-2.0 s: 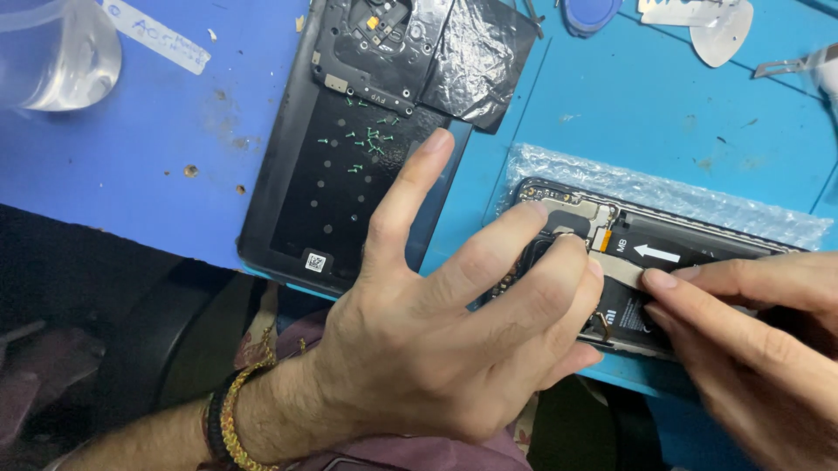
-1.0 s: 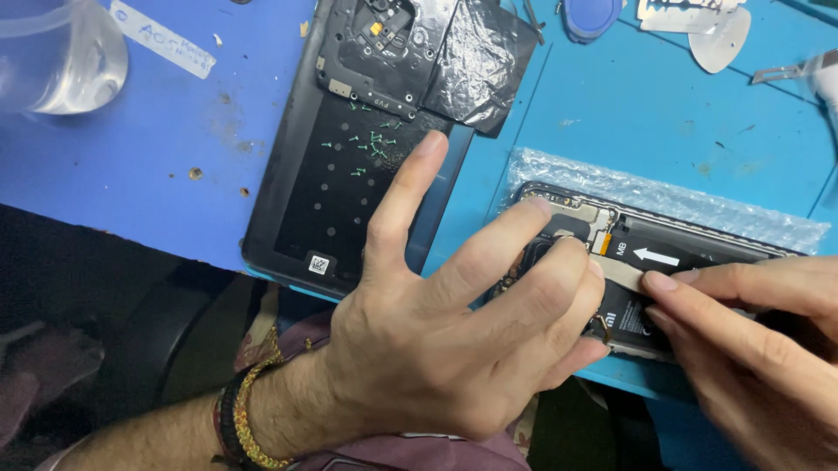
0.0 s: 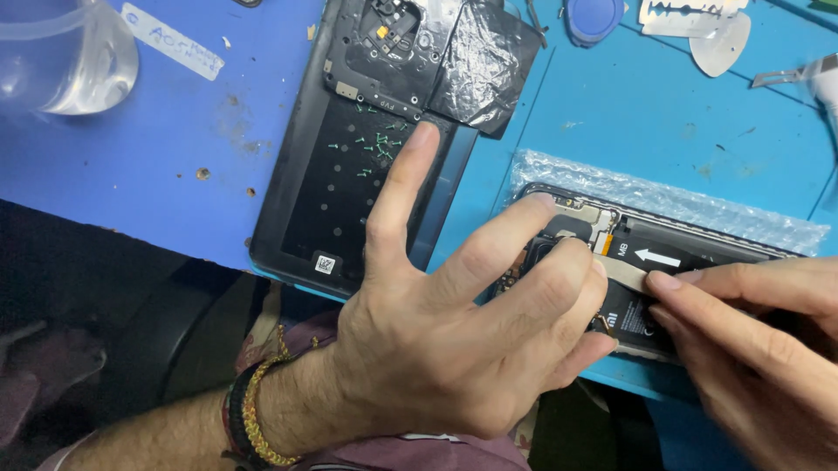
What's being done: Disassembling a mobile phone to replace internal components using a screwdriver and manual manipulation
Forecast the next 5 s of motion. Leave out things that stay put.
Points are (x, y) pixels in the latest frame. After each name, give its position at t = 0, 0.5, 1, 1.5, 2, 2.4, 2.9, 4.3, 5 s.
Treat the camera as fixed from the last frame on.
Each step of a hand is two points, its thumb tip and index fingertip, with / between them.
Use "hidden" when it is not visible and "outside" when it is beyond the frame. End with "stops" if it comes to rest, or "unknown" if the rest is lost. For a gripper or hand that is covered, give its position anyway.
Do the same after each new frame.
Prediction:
left hand: (617, 337)/(583, 263) (615, 340)/(582, 270) (603, 319)/(581, 266) (610, 327)/(601, 262) (608, 363)/(569, 280) (607, 369)/(596, 282) (556, 309)/(565, 287) (625, 347)/(622, 291) (562, 387)/(590, 315)
right hand: (668, 306)/(656, 268) (670, 312)/(652, 272) (663, 306)/(649, 271) (661, 305)/(647, 274) (662, 309)/(641, 272) (666, 293)/(657, 273) (625, 312)/(602, 299) (622, 349)/(615, 313) (630, 337)/(614, 310)

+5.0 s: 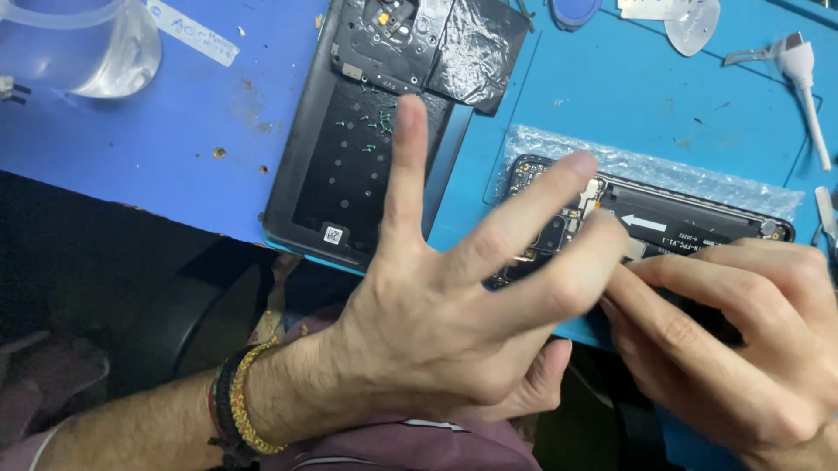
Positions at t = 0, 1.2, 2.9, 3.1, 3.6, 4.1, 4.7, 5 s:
opened smartphone: (644, 249) (626, 235) (695, 262) (740, 272) (713, 265) (727, 253) (718, 256) (732, 258)
bubble wrap sheet: (657, 171) (657, 171) (657, 171) (663, 169) (677, 180) (677, 171) (665, 185) (669, 177)
left hand: (556, 322)/(581, 264) (583, 261)/(574, 248) (599, 359)/(601, 273) (644, 315)/(689, 242) (646, 331)/(745, 192) (652, 344)/(792, 179) (657, 325)/(751, 183) (652, 343)/(782, 195)
right hand: (621, 294)/(606, 270) (609, 315)/(577, 279) outside outside outside outside (783, 316)/(800, 274) (802, 333)/(797, 270)

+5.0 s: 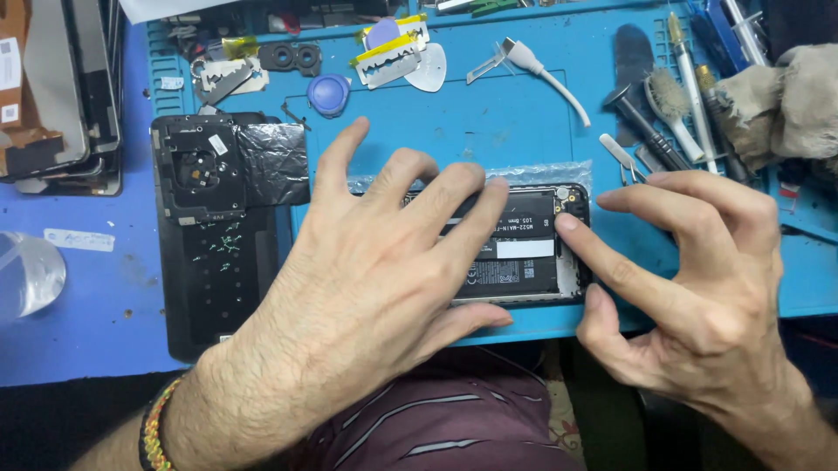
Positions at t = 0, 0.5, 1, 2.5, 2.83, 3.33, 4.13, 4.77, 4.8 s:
opened smartphone: (478, 245) (472, 247) (495, 244) (453, 256) stops
black motherboard cover with foil flap: (232, 165) (232, 165) (232, 165) (232, 165) (220, 157) (206, 160) (486, 133) (408, 161) (395, 157)
small black speaker module: hidden hidden hidden hidden hidden hidden hidden (166, 102) (149, 107)
left hand: (497, 326)/(496, 179) (495, 317)/(475, 187) (498, 304)/(444, 196) (359, 394)/(365, 382) outside outside (107, 193)/(124, 206) (148, 125)/(139, 136) (140, 118)/(125, 115)
right hand: (603, 271)/(563, 223) (606, 258)/(604, 215) (535, 297)/(547, 215) (352, 156)/(330, 101) (180, 227)/(87, 134) (153, 209)/(4, 134) (477, 88)/(503, 38) (379, 118)/(398, 56) (365, 112)/(379, 53)

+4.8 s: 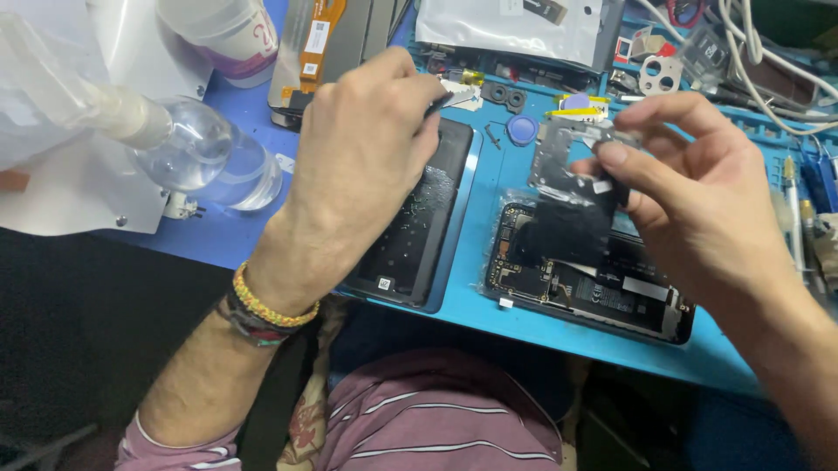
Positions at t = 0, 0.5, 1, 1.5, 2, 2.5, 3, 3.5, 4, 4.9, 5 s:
opened smartphone: (589, 277) (589, 277) (589, 277) (598, 280) (607, 283) (603, 283) (606, 284) (613, 288) (642, 296) (604, 286) (604, 282)
black motherboard cover with foil flap: (576, 190) (438, 135) stops
small black speaker module: (440, 99) (334, 175) (499, 223) (627, 261) (728, 290) (692, 303) (680, 301) (680, 301) (686, 301) (689, 289) (691, 286)
left hand: (426, 104)/(425, 100) (316, 183)/(332, 156) (520, 266)/(531, 270) (690, 313)/(705, 272) (611, 345)/(640, 249) (608, 339)/(631, 241) (609, 342)/(623, 241) (608, 340)/(618, 243) (629, 302)/(670, 246) (603, 352)/(696, 257) (606, 352)/(695, 256)
right hand: (605, 151)/(626, 117) (408, 108)/(410, 75) (543, 216)/(501, 175) (690, 352)/(686, 285) (706, 322)/(760, 252) (688, 313)/(718, 261) (686, 312)/(709, 251) (683, 311)/(698, 256) (701, 316)/(709, 290) (700, 330)/(695, 302) (700, 352)/(692, 304)

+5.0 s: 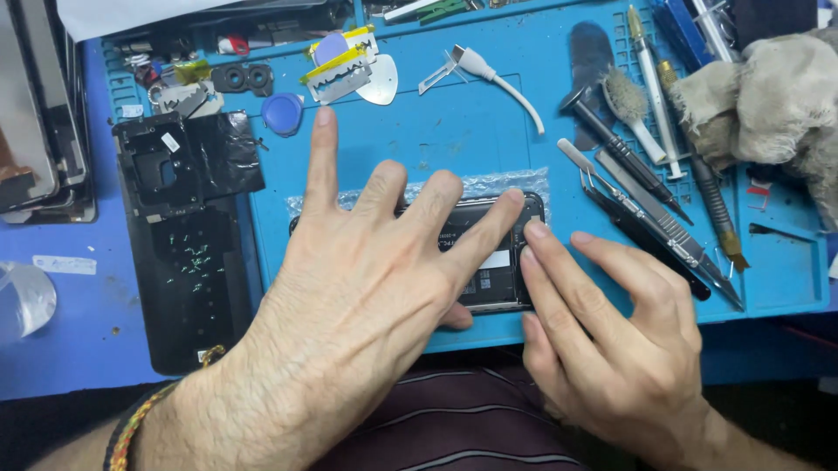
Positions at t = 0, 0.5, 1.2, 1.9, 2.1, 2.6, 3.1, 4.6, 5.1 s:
opened smartphone: (452, 243) (445, 259) (423, 253) stops
small black speaker module: (529, 225) (529, 248) (529, 248) (523, 237) (517, 240) (525, 238) (523, 239) (527, 260) (527, 260)
black precision screwdriver: (623, 153) (626, 168) (585, 271) (563, 358) (563, 359) (573, 354) (567, 367) hidden hidden
left hand: (462, 329)/(510, 194) (473, 333)/(498, 198) (507, 345)/(487, 268) (468, 319)/(489, 263) (443, 350)/(460, 295) (512, 388)/(452, 259) (489, 316)/(502, 255) (300, 416)/(284, 356) (101, 279)/(144, 313)
right hand: (532, 315)/(523, 254) (626, 189)/(639, 156) (603, 247)/(560, 217) (552, 287)/(510, 263) (547, 292)/(513, 259) (566, 279)/(517, 260) (568, 283)/(518, 264) unknown

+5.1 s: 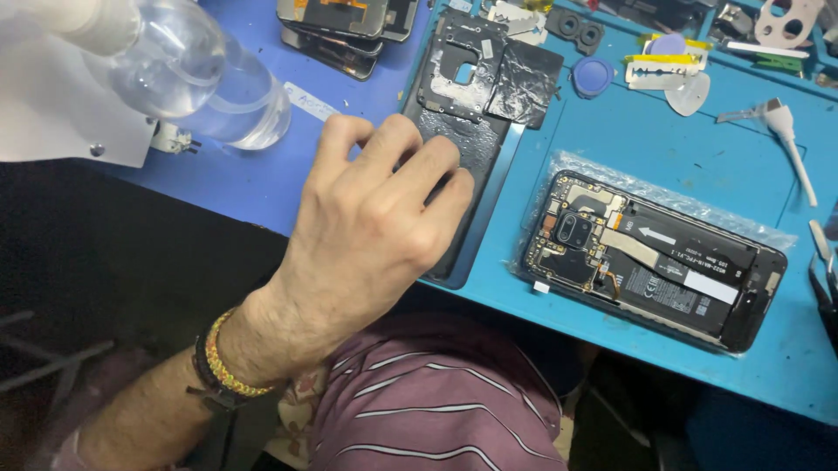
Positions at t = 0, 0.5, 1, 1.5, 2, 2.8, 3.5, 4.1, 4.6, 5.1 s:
opened smartphone: (653, 259) (653, 259) (653, 259) (653, 259) (653, 259) (651, 266) (651, 265) (627, 266) stops
left hand: (425, 148)/(437, 197) (530, 192)/(518, 222) (831, 318)/(829, 329) outside/(826, 314) outside/(831, 309) (792, 287)/(802, 294) (768, 285)/(776, 296) (650, 389)/(782, 322) (644, 325)/(774, 319) (659, 339)/(766, 318)

